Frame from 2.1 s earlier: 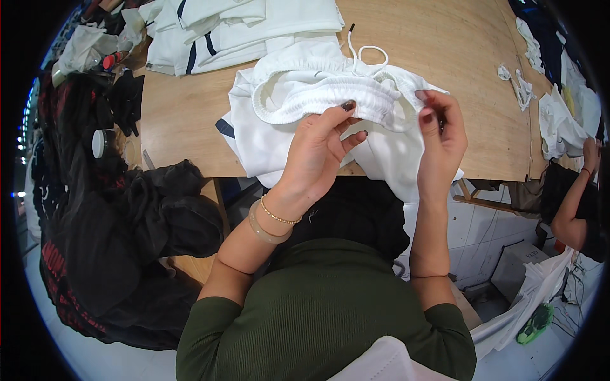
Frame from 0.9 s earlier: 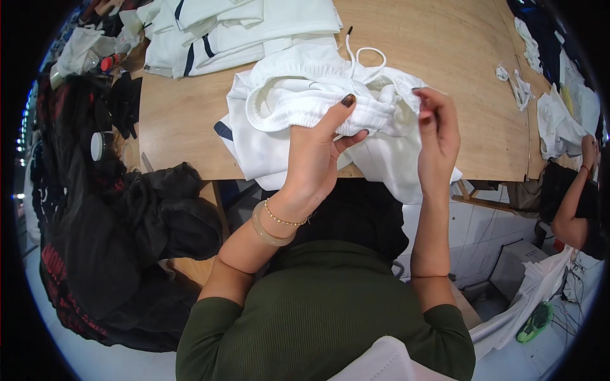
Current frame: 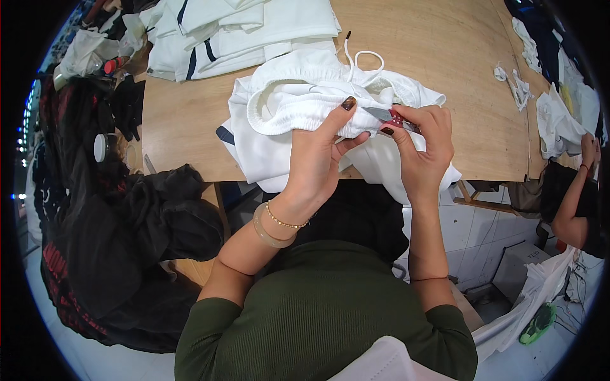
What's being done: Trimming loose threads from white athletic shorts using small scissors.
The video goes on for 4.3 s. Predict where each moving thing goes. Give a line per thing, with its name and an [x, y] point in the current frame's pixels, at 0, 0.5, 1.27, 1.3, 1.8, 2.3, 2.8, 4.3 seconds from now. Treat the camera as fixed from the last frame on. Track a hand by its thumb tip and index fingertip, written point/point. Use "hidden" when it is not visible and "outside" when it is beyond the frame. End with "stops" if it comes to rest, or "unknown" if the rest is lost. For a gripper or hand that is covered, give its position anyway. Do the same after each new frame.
white athletic shorts with navy stripe: [338, 116] [340, 115] [343, 114] [343, 113] [343, 121] [345, 123] [335, 126] [340, 132]
small red thread scissors: [395, 118] [396, 119] [397, 155] [402, 126] [470, 94] [422, 109] [470, 95] [423, 99]
right hand: [384, 126]/[397, 109] [384, 127]/[397, 111] [375, 183]/[350, 174] [378, 173]/[355, 159] [440, 100]/[432, 75] [416, 109]/[418, 104] [459, 97]/[449, 93] [409, 101]/[399, 105]

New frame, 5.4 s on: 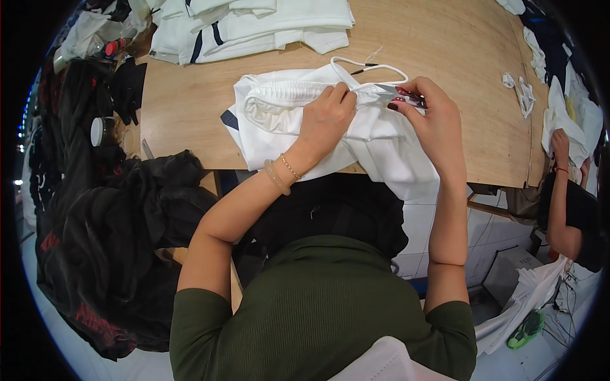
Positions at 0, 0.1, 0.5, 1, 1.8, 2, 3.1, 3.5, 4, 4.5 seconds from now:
white athletic shorts with navy stripe: [348, 126] [349, 126] [349, 126] [349, 126] [350, 127] [350, 127] [360, 134] [360, 134] [364, 133] [341, 122]
small red thread scissors: [402, 95] [396, 95] [374, 97] [368, 96] [459, 100] [475, 107] [404, 137] [404, 134] [426, 134] [466, 130]
left hand: [349, 105]/[350, 102] [349, 103]/[348, 101] [347, 102]/[348, 98] [347, 102]/[347, 99] [289, 76]/[288, 69] [356, 97]/[356, 84] [385, 125]/[388, 116] [385, 125]/[388, 117] [381, 127]/[384, 124] [376, 163]/[372, 157]
right hand: [398, 102]/[408, 93] [394, 101]/[404, 93] [377, 101]/[379, 94] [375, 101]/[374, 92] [455, 95]/[452, 91] [481, 110]/[470, 108] [411, 131]/[396, 146] [410, 127]/[396, 141] [432, 125]/[417, 135] [472, 128]/[456, 123]

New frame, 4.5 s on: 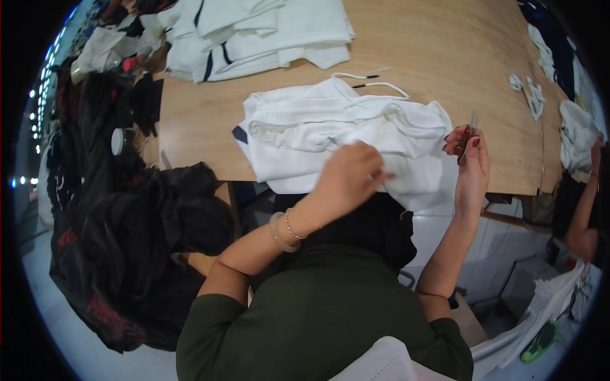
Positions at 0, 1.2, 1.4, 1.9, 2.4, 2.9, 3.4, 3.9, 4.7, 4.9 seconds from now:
small red thread scissors: [468, 136] [393, 81] [392, 81] [395, 81] [426, 89] [468, 123] [448, 113] [389, 155] [353, 159] [387, 172]
left hand: [378, 174]/[373, 168] [270, 119]/[265, 105] [253, 121]/[249, 109] [264, 127]/[258, 121] [331, 139]/[329, 128] [327, 112]/[328, 107] [339, 149]/[336, 135] [332, 131]/[332, 127] [326, 138]/[332, 132] [251, 122]/[260, 115]
right hand: [474, 134]/[457, 130] [396, 75]/[384, 84] [395, 75]/[382, 83] [396, 76]/[384, 83] [430, 87]/[415, 85] [466, 121]/[457, 123] [444, 112]/[435, 119] [394, 141]/[379, 158] [358, 145]/[348, 167] [396, 148]/[379, 163]

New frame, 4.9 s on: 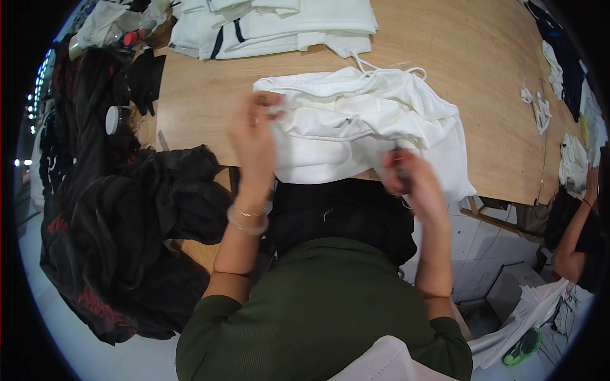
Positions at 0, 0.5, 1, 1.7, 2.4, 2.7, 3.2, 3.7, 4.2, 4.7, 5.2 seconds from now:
white athletic shorts with navy stripe: [362, 129] [359, 124] [365, 124] [379, 17] [360, 73] [366, 79] [365, 81] [367, 101] [369, 104] stops
small red thread scissors: [401, 170] [456, 100] [483, 108] hidden [517, 92] [505, 120] [478, 92] [469, 126] [465, 132] [463, 136] [449, 130]
left hand: [262, 105]/[273, 99] [275, 101]/[283, 92] [257, 86]/[249, 80] unknown
right hand: [413, 147]/[394, 160] [446, 103]/[441, 107] [459, 108]/[465, 104] unknown

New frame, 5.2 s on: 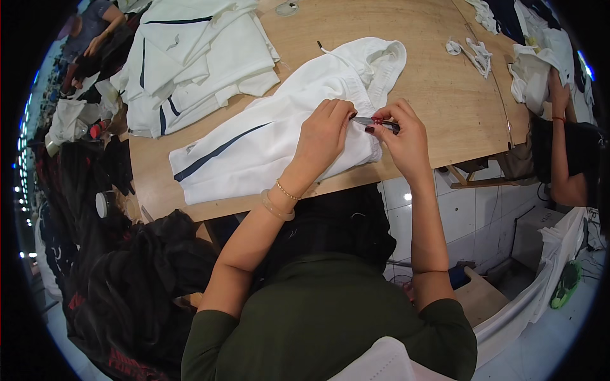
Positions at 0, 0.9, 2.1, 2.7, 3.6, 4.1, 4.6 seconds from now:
small red thread scissors: [376, 123] [330, 122] [341, 128] [311, 143] [317, 148] [314, 145] [318, 133]
left hand: [346, 115]/[351, 112] [303, 154]/[299, 146] [290, 148]/[290, 147] [291, 143]/[280, 138] [297, 166]/[287, 153] [297, 163]/[290, 152] [298, 159]/[294, 153]
right hand: [373, 127]/[379, 119] [331, 131]/[332, 120] [339, 134]/[345, 124] [312, 148]/[316, 138] [318, 155]/[322, 146] [313, 155]/[322, 143] [312, 143]/[323, 138]

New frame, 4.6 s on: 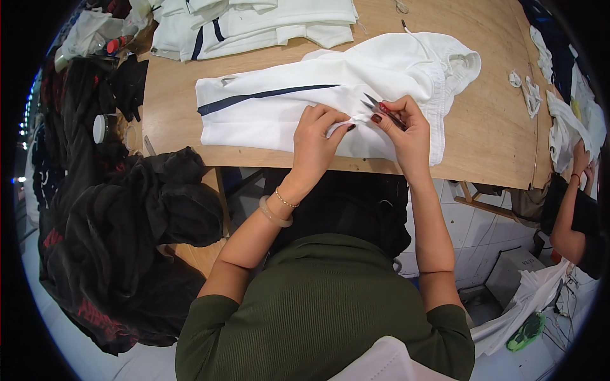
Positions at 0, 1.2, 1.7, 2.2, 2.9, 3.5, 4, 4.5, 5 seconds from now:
white athletic shorts with navy stripe: [343, 98] [344, 99] [340, 100] [342, 98] [386, 89] [395, 88] [385, 95] [385, 91] [387, 89]
small red thread scissors: [382, 109] [365, 124] [369, 124] [405, 107] [510, 51] [527, 82] [481, 143] [386, 117] [416, 120]
left hand: [348, 127]/[346, 119] [342, 118]/[343, 116] [319, 114]/[319, 116] [198, 104]/[195, 106] [293, 87]/[308, 49] [312, 87]/[311, 74] [310, 138]/[317, 129] [326, 116]/[332, 109] [315, 89]/[326, 81]
right hand: [373, 116]/[384, 115] [365, 131]/[375, 127] [368, 130]/[379, 121] [398, 109]/[402, 110] [477, 29]/[474, 37] [511, 63]/[510, 69] [464, 140]/[463, 132] [387, 121]/[387, 113] [406, 123]/[411, 115]

